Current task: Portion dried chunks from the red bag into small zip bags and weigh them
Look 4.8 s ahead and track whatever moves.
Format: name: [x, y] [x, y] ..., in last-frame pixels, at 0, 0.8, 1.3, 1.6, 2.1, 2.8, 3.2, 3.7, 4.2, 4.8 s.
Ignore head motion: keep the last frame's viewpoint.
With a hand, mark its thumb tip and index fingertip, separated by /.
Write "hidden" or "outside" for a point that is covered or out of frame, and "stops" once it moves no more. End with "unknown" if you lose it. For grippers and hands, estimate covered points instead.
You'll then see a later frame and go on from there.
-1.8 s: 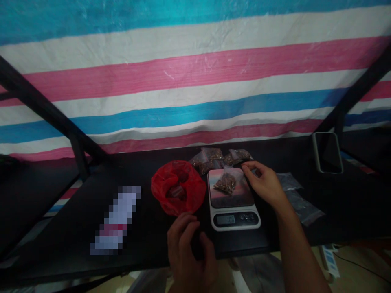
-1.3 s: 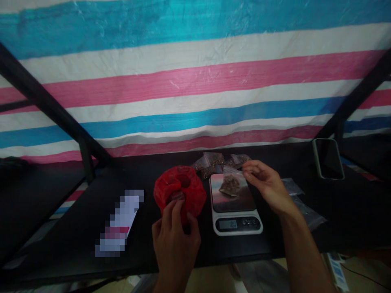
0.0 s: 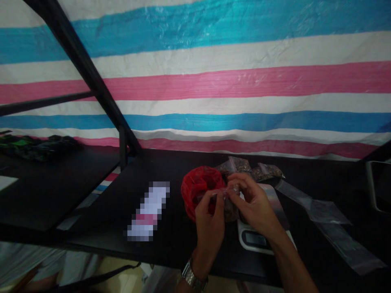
small zip bag of dried chunks: [229, 206] [230, 207] [262, 165] [247, 168] stops
small clear zip bag: [294, 195] [294, 195] [294, 195] [294, 195] [285, 189] [235, 207] [212, 211] [201, 214] [181, 203] [171, 198]
red plastic bag: [200, 189] [200, 189] [200, 189] [200, 189] [200, 189] [200, 189] [200, 189] [200, 189] [200, 189] [205, 197]
left hand: [222, 191]/[226, 194] [223, 198]/[225, 203] [202, 197]/[211, 193] [192, 197]/[202, 199] [195, 198]/[204, 201] [242, 212]/[224, 179] [231, 206]/[223, 189] [225, 217]/[215, 191] [206, 197]/[202, 198] [181, 194]/[178, 190]
right hand: [227, 189]/[227, 179] [226, 196]/[228, 184] [262, 152]/[270, 148] [247, 162]/[244, 163] [290, 190]/[292, 186] [234, 189]/[233, 183] [218, 196]/[214, 195] [219, 202]/[209, 206] [218, 191]/[212, 193] [218, 199]/[216, 197]

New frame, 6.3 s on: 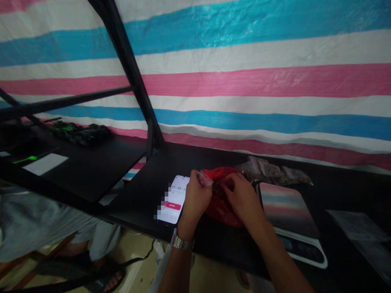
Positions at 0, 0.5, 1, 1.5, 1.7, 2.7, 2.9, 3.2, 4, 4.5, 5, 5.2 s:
small clear zip bag: [204, 180] [194, 177] [193, 178] [198, 185] [202, 192] [222, 198] [222, 197] [219, 196] [206, 196] [195, 191] [188, 189] [190, 188]
red plastic bag: [222, 196] [222, 195] [226, 197] [231, 203] [231, 203] [231, 203] [231, 203] [231, 203] [231, 203] [220, 201] stops
small clear plastic scoop cup: hidden [222, 190] [224, 189] [227, 194] [233, 195] [228, 191] [227, 190] [224, 186] [221, 190] [221, 193] stops
left hand: [209, 183]/[205, 178] [207, 179]/[202, 178] [205, 179]/[200, 178] [204, 183]/[198, 176] [212, 187]/[207, 186] [229, 200]/[231, 189] [230, 199]/[228, 191] [229, 198]/[228, 190] [207, 196]/[210, 190] [203, 196]/[200, 190] [203, 191]/[194, 189] [204, 191]/[194, 189]
right hand: [227, 184]/[224, 182] [227, 186]/[226, 185] [230, 195]/[226, 192] [232, 192]/[230, 192] [237, 193]/[234, 193] [231, 190]/[227, 188] [229, 194]/[225, 190] [231, 193]/[222, 188] [224, 187]/[220, 184] [224, 192]/[222, 189] [221, 189]/[220, 191] [224, 192]/[222, 195]

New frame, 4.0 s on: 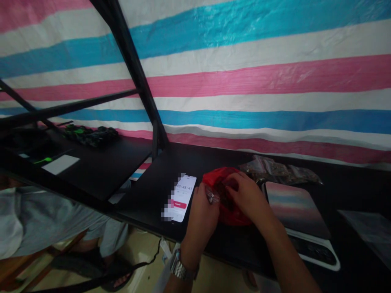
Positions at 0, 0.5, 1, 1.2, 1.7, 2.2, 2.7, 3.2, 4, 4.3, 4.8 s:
small clear zip bag: [211, 195] [200, 190] [194, 188] [195, 188] [196, 187] [193, 188] [229, 201] [219, 193] [227, 197] [221, 193] [218, 198]
red plastic bag: [226, 197] [226, 199] [227, 201] [227, 201] [228, 199] [226, 199] [239, 200] stops
small clear plastic scoop cup: [226, 190] [226, 192] [223, 193] [223, 193] [225, 194] [227, 195] [243, 209] [241, 196] [232, 187] [239, 180] [233, 189]
left hand: [212, 195]/[215, 189] [208, 195]/[205, 189] [208, 190]/[199, 188] [209, 190]/[199, 188] [212, 190]/[200, 186] [208, 188]/[198, 186] [237, 204]/[234, 194] [232, 192]/[226, 191] [237, 195]/[233, 189] [229, 189]/[221, 187] [226, 196]/[222, 193]
right hand: [229, 187]/[225, 183] [229, 191]/[227, 189] [226, 189]/[225, 190] [229, 191]/[227, 194] [224, 186]/[223, 189] [228, 190]/[225, 194] [246, 208]/[245, 211] [245, 196]/[244, 200] [238, 194]/[231, 187] [241, 186]/[237, 181] [237, 191]/[232, 188]

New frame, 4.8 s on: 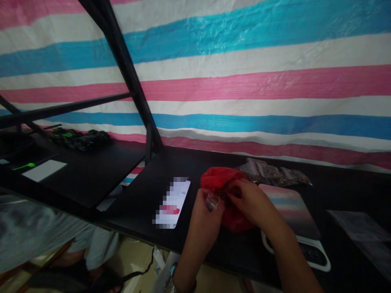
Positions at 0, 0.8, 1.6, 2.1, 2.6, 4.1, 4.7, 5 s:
small clear zip bag: [211, 202] [214, 201] [209, 199] [205, 196] [198, 196] [203, 200] stops
small clear plastic scoop cup: [227, 193] [229, 191] [229, 196] [229, 202] [229, 209] hidden [226, 192] [228, 191]
left hand: [220, 200]/[215, 197] [217, 196]/[216, 195] [216, 195]/[212, 192] [214, 198]/[207, 192] [206, 195]/[199, 190] [212, 206]/[206, 195] [216, 201]/[207, 192] [215, 201]/[207, 191]
right hand: [231, 194]/[226, 191] [233, 186]/[229, 187] [235, 193]/[230, 190] [223, 194]/[220, 193] [234, 210]/[231, 210] [224, 200]/[220, 199] [229, 193]/[228, 193] [232, 188]/[231, 188]

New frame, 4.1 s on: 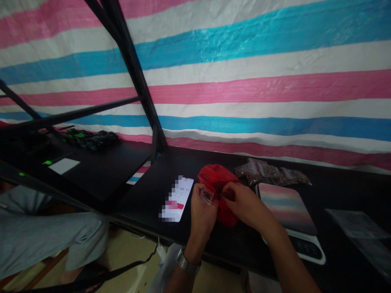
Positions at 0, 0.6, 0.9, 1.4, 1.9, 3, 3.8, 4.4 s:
small clear zip bag: [206, 196] [206, 193] [207, 194] [200, 192] [195, 192] [225, 196] [222, 197] [203, 195]
left hand: [214, 202]/[208, 191] [217, 197]/[209, 188] [217, 197]/[210, 188] [211, 192]/[202, 187] [207, 188]/[197, 187] [231, 197]/[230, 185] [231, 199]/[222, 184] [213, 187]/[198, 181]
right hand: [226, 197]/[222, 196] [230, 190]/[229, 190] [233, 186]/[232, 186] [222, 190]/[222, 192] [227, 188]/[225, 190] [231, 198]/[226, 192] [228, 194]/[226, 188] [233, 186]/[232, 181]

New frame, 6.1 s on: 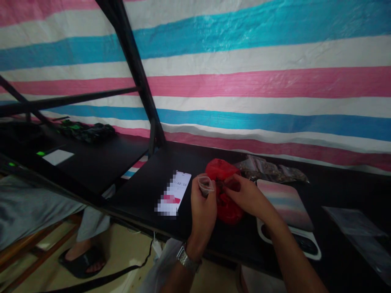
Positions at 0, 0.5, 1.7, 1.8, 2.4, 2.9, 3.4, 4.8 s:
small clear zip bag: [206, 186] [213, 190] [200, 187] [198, 185] [213, 187] [208, 183] [233, 181] [290, 202]
small clear plastic scoop cup: [222, 187] [228, 179] [217, 184] [216, 183] [218, 180] [226, 182] hidden [230, 180]
left hand: [212, 179]/[210, 178] [221, 184]/[217, 187] [210, 180]/[207, 183] [207, 178]/[204, 181] [219, 186]/[218, 183] [216, 181]/[210, 176] [230, 184]/[225, 171] [242, 204]/[254, 205]
right hand: [226, 187]/[223, 184] [232, 179]/[231, 177] [222, 184]/[220, 183] [221, 184]/[220, 184] [225, 185]/[221, 181] [231, 181]/[228, 177] [244, 175]/[240, 176] [313, 177]/[302, 178]

